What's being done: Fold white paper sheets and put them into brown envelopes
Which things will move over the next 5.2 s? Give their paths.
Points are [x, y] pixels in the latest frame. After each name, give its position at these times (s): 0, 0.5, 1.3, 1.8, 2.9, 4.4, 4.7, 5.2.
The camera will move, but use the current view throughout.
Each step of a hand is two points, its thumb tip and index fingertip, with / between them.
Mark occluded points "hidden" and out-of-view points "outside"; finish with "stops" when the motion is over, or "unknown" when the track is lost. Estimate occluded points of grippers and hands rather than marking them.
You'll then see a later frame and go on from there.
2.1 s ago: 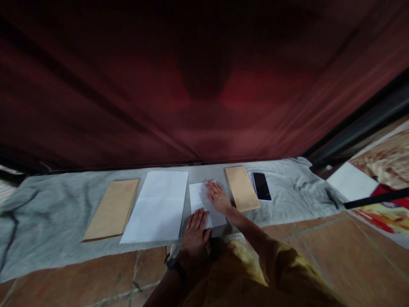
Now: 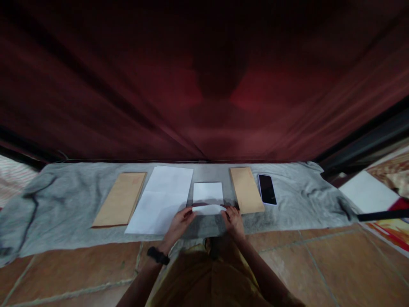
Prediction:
left hand: [196, 212]/[198, 210] [195, 202]/[197, 203] [206, 218]/[206, 205] [208, 213]/[205, 199] [208, 211]/[205, 197] [210, 219]/[208, 205] stops
right hand: [224, 212]/[221, 211] [223, 203]/[222, 204] [222, 197]/[223, 199] [221, 193]/[225, 194] [220, 191]/[222, 188] [214, 201]/[212, 191] [204, 206]/[202, 196] [215, 210]/[217, 198]

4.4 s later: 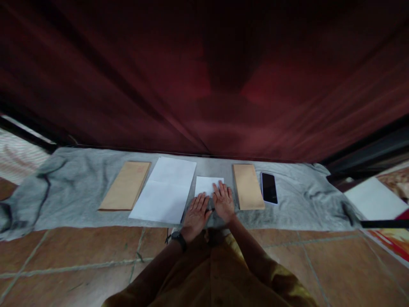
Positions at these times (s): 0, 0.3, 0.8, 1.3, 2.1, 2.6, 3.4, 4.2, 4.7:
small folded white paper: [210, 187] [210, 186] [210, 187] [211, 187] [210, 187] [210, 188] [212, 186] [212, 197] [211, 198]
left hand: [210, 212]/[209, 198] [207, 212]/[209, 199] [208, 209]/[208, 196] [211, 192]/[208, 181] [212, 215]/[210, 200] [212, 214]/[205, 199] [205, 191]/[201, 179] [200, 201]/[201, 200] [205, 205]/[207, 198]
right hand: [215, 195]/[214, 185] [205, 199]/[203, 189] [216, 204]/[218, 192] [215, 204]/[218, 192] [210, 205]/[209, 193] [214, 207]/[217, 193] [213, 202]/[215, 189] [219, 206]/[212, 209] [216, 207]/[216, 195]

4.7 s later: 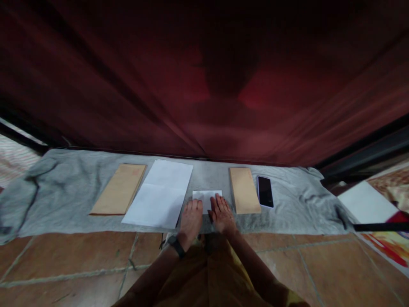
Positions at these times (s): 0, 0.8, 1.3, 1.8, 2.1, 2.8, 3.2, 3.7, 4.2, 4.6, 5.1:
left hand: [201, 209]/[203, 201] [211, 213]/[210, 199] [212, 231]/[208, 207] [210, 211]/[212, 198] [208, 210]/[208, 195] [208, 210]/[208, 196] [207, 210]/[208, 196] [207, 210]/[208, 196] [208, 210]/[208, 196] [209, 213]/[210, 200] [207, 228]/[205, 210]
right hand: [212, 211]/[212, 199] [213, 206]/[212, 195] [212, 207]/[212, 195] [213, 207]/[212, 195] [212, 206]/[212, 194] [217, 211]/[221, 199] [210, 222]/[210, 208] [221, 225]/[220, 211] [216, 208]/[215, 198] [216, 204]/[215, 193] [215, 204]/[215, 193]

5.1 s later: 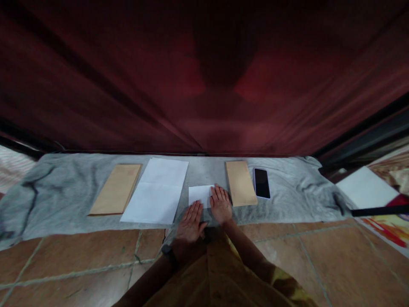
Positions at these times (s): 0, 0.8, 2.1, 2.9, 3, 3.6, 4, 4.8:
left hand: [205, 222]/[202, 205] [209, 223]/[208, 207] [208, 218]/[211, 205] [220, 205]/[219, 192] [220, 205]/[220, 192] [219, 213]/[219, 201] [219, 221]/[219, 206] [219, 218]/[219, 207]
right hand: [212, 198]/[212, 188] [213, 199]/[213, 189] [215, 217]/[215, 205] [215, 219]/[214, 207] [215, 219]/[214, 207] [220, 221]/[216, 209] [219, 214]/[215, 204] [212, 192]/[208, 185]

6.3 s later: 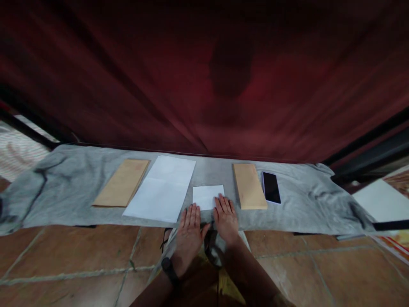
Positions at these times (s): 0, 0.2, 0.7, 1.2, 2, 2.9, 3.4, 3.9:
small folded white paper: [208, 197] [209, 196] [209, 197] [209, 197] [209, 197] [209, 196] [219, 190] [216, 199]
left hand: [208, 224]/[201, 205] [216, 222]/[213, 204] [219, 231]/[216, 208] [218, 229]/[216, 208] [218, 228]/[215, 208] [216, 226]/[215, 208] [213, 200]/[216, 199] [206, 196]/[206, 194]
right hand: [217, 210]/[215, 198] [218, 211]/[215, 199] [223, 224]/[222, 209] [220, 219]/[217, 207] [221, 212]/[221, 201] [223, 195]/[221, 195] [213, 210]/[210, 204] [222, 213]/[217, 206]

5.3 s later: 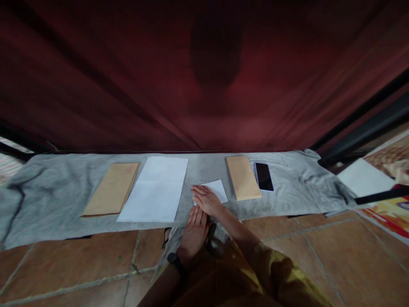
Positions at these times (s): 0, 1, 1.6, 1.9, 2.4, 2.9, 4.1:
left hand: [207, 223]/[206, 210] [208, 224]/[202, 208] [212, 225]/[206, 208] [212, 226]/[208, 208] [212, 226]/[208, 208] [210, 226]/[208, 208] [201, 201]/[197, 190]
right hand: [193, 199]/[190, 193] [223, 214]/[221, 201] [224, 215]/[222, 202] [217, 220]/[213, 206] [221, 209]/[220, 197] [213, 200]/[213, 189] [208, 203]/[214, 188]

